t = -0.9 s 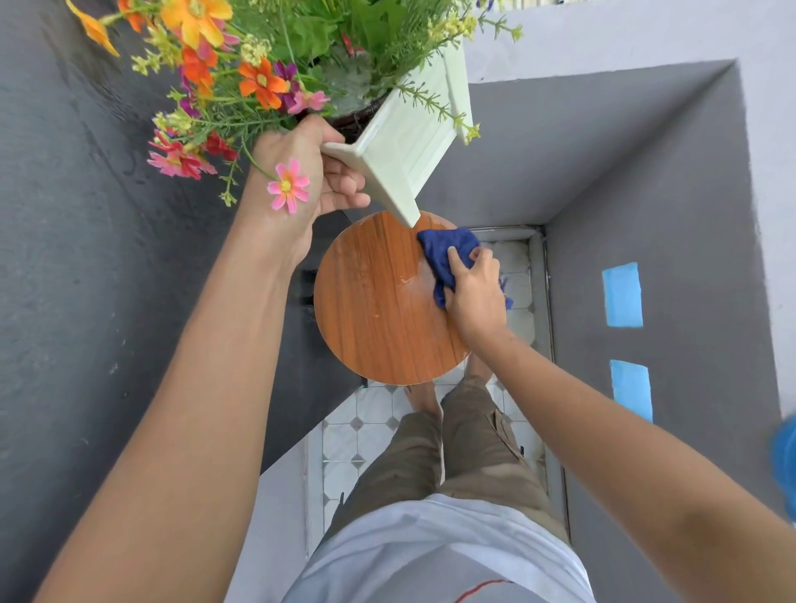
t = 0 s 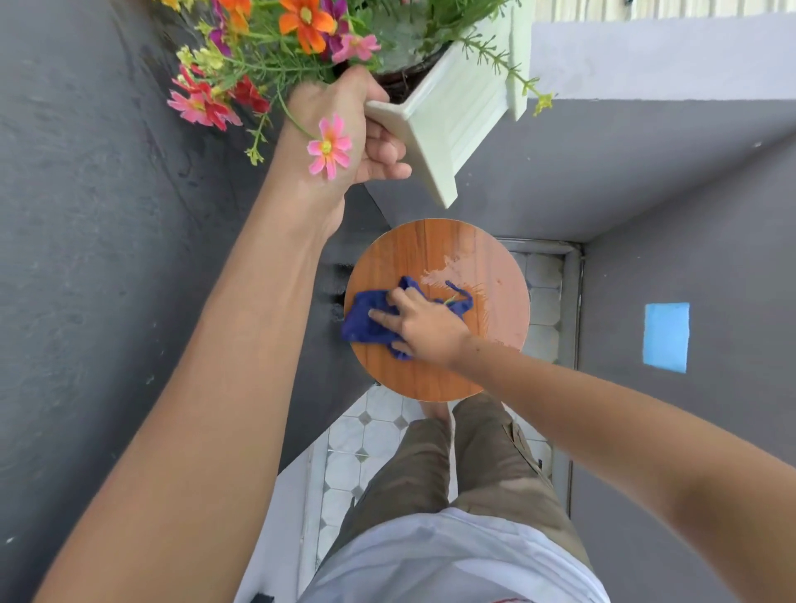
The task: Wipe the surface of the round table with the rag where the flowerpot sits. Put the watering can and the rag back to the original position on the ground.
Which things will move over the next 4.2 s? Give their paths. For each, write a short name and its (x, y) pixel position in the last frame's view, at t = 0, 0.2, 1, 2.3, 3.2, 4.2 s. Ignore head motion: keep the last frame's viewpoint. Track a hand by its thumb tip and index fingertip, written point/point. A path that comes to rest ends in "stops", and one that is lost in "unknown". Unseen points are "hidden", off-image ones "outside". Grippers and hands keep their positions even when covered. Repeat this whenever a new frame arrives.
white flowerpot with colorful flowers: (392, 56) (389, 73) (385, 117) (428, 309) (431, 317) (431, 317)
dark blue rag: (388, 317) (436, 225) (420, 359) (576, 417) hidden outside
blue plastic watering can: outside outside outside outside outside (602, 395)
left hand: (381, 108)/(400, 121) (376, 110)/(394, 128) (376, 187)/(391, 204) (467, 380)/(488, 392) outside (748, 492)/(713, 488)
right hand: (394, 338)/(376, 306) (422, 248)/(424, 220) (426, 391)/(411, 356) (591, 414)/(586, 391) unknown

